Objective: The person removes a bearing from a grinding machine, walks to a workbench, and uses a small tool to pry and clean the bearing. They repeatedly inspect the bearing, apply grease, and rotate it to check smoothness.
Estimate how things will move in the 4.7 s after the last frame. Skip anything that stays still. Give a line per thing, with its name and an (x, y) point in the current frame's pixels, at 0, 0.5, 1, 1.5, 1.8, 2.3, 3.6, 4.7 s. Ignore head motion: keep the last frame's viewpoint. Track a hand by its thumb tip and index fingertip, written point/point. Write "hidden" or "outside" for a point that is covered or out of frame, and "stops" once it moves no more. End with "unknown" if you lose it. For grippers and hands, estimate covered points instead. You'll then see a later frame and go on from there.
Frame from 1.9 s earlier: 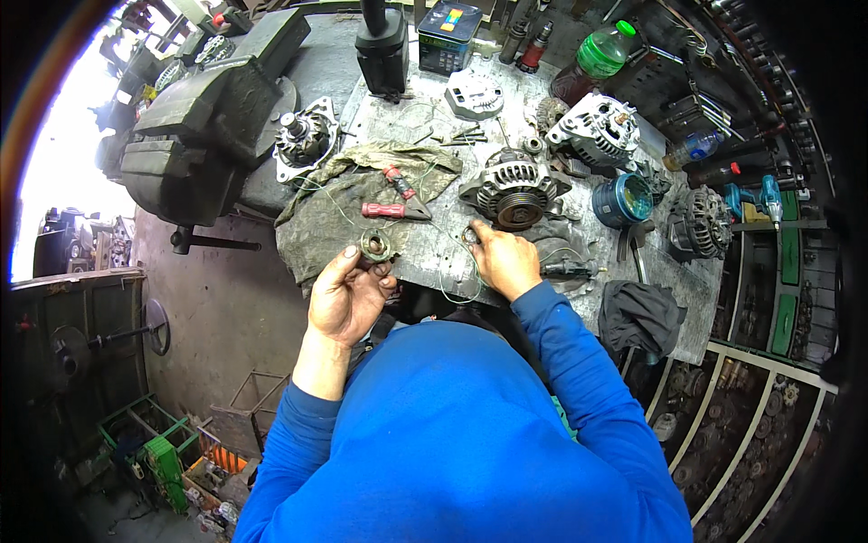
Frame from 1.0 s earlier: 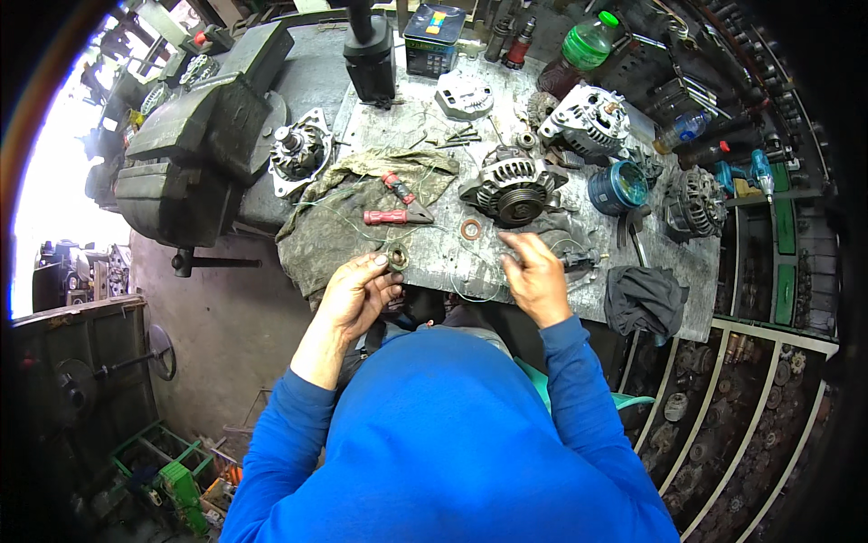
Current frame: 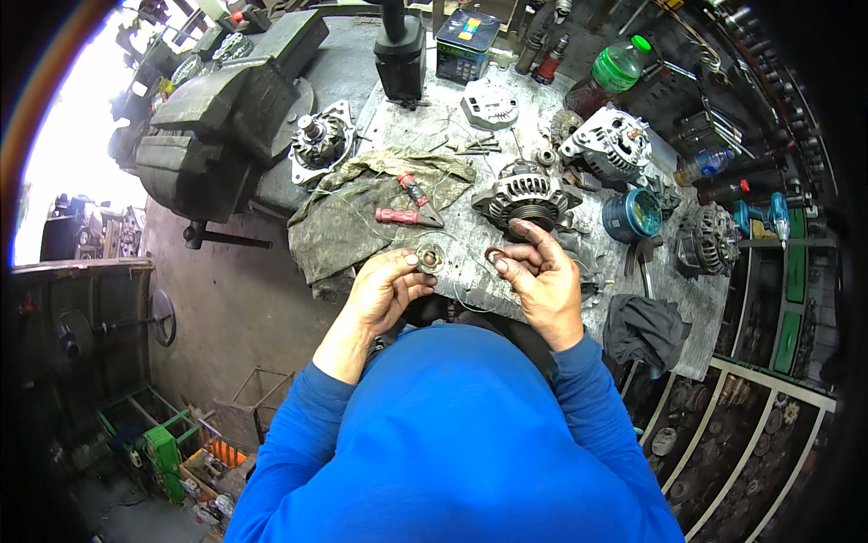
small metal ball bearing: (429, 258) (460, 256) (465, 265) (462, 288) (453, 322) (402, 433) (351, 430) (358, 358)
brown bearing seal ring: (495, 255) (468, 267) (467, 267) (463, 287) (453, 321) (403, 429) (354, 425) (359, 355)
left hand: (409, 258)/(417, 258) (445, 262)/(453, 259) (454, 270)/(462, 263) (452, 286)/(459, 289) (444, 322)/(453, 328) (383, 432)/(406, 422) (334, 431)/(352, 423) (342, 365)/(364, 367)
right hand: (500, 259)/(512, 221) (482, 269)/(490, 222) (476, 273)/(489, 221) (478, 281)/(463, 228) (465, 320)/(440, 260) (412, 429)/(384, 367) (348, 429)/(313, 358) (365, 352)/(322, 309)

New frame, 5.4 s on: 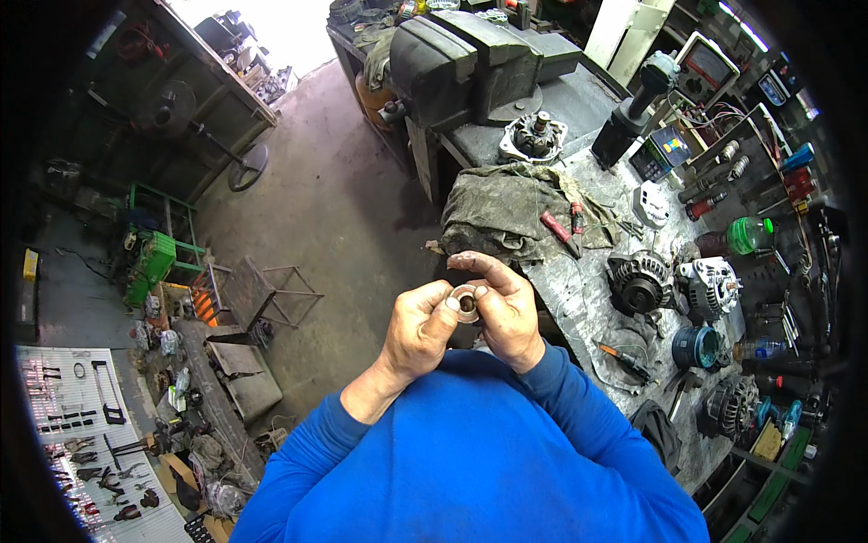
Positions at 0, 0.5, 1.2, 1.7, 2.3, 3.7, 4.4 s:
small metal ball bearing: (467, 303) (437, 327) (451, 300) (457, 304) (457, 287) (454, 290) (447, 279)
brown bearing seal ring: (467, 303) (437, 327) (451, 300) (457, 304) (457, 287) (454, 290) (449, 279)
left hand: (456, 298)/(456, 317) (427, 317)/(436, 335) (437, 293)/(440, 314) (449, 289)/(443, 316) (443, 295)/(453, 294) (404, 270)/(421, 279) (441, 284)/(450, 274)
right hand: (475, 285)/(458, 252) (441, 315)/(422, 268) (466, 297)/(468, 257) (462, 292)/(454, 245) (471, 286)/(472, 246) (466, 286)/(465, 246) (461, 280)/(464, 246)

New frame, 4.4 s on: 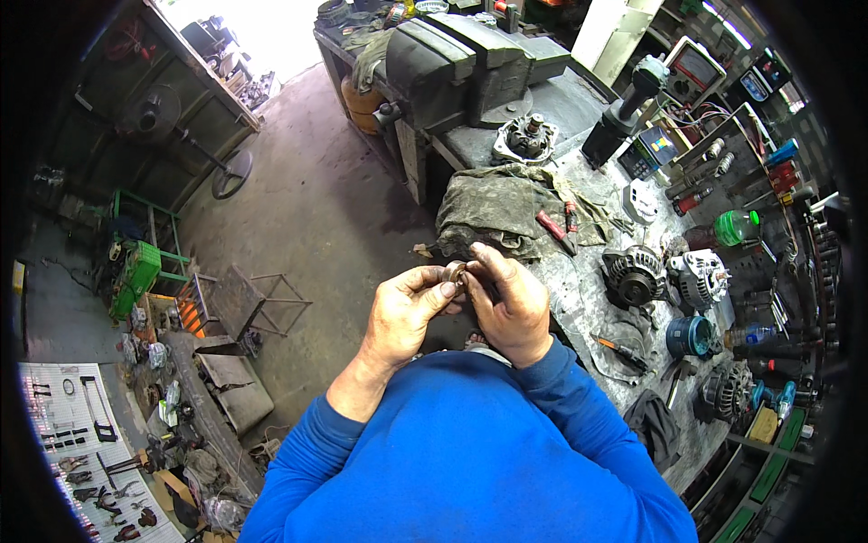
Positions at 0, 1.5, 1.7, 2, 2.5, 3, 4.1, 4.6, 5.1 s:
small metal ball bearing: (456, 278) (455, 288) (461, 276) (454, 284) (445, 293) (461, 277) (470, 217) (509, 246) (543, 269)
brown bearing seal ring: (458, 278) (455, 288) (461, 276) (454, 284) (445, 293) (461, 277) (470, 217) (509, 246) (543, 269)
left hand: (450, 283)/(456, 273) (441, 279)/(450, 290) (441, 285)/(454, 295) (442, 287)/(443, 296) (434, 283)/(432, 300) (448, 267)/(463, 281) (454, 199)/(476, 209) (532, 217)/(524, 241) (540, 257)/(543, 266)
right hand: (470, 279)/(475, 244) (465, 268)/(452, 239) (473, 265)/(467, 233) (469, 280)/(467, 241) (457, 291)/(454, 247) (474, 275)/(483, 235) (510, 236)/(519, 223) (612, 365)/(618, 361) (614, 354)/(620, 352)

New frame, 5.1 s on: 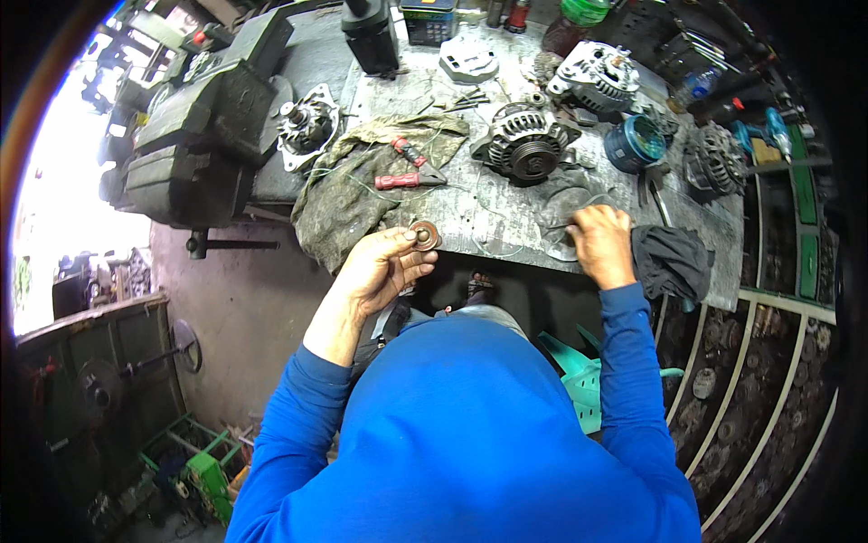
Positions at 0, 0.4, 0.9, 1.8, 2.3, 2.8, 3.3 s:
small metal ball bearing: (423, 236) (431, 239) (440, 228) (449, 226) stops
brown bearing seal ring: (423, 236) (431, 239) (440, 228) (449, 226) stops
small orange and black screwdriver: (559, 218) (544, 210) (518, 219) (478, 234) (505, 254) (476, 256) (461, 232)
left hand: (408, 232)/(421, 232) (432, 241)/(431, 236) (442, 228)/(435, 225) (442, 245)/(431, 216) (462, 266)/(463, 244) (452, 245)/(444, 216) (485, 281)/(485, 263)
right hand: (571, 229)/(575, 221) (548, 218)/(539, 200) (560, 229)/(561, 223) (486, 246)/(481, 233) (508, 262)/(502, 246) (489, 261)/(483, 248) (468, 236)/(462, 223)

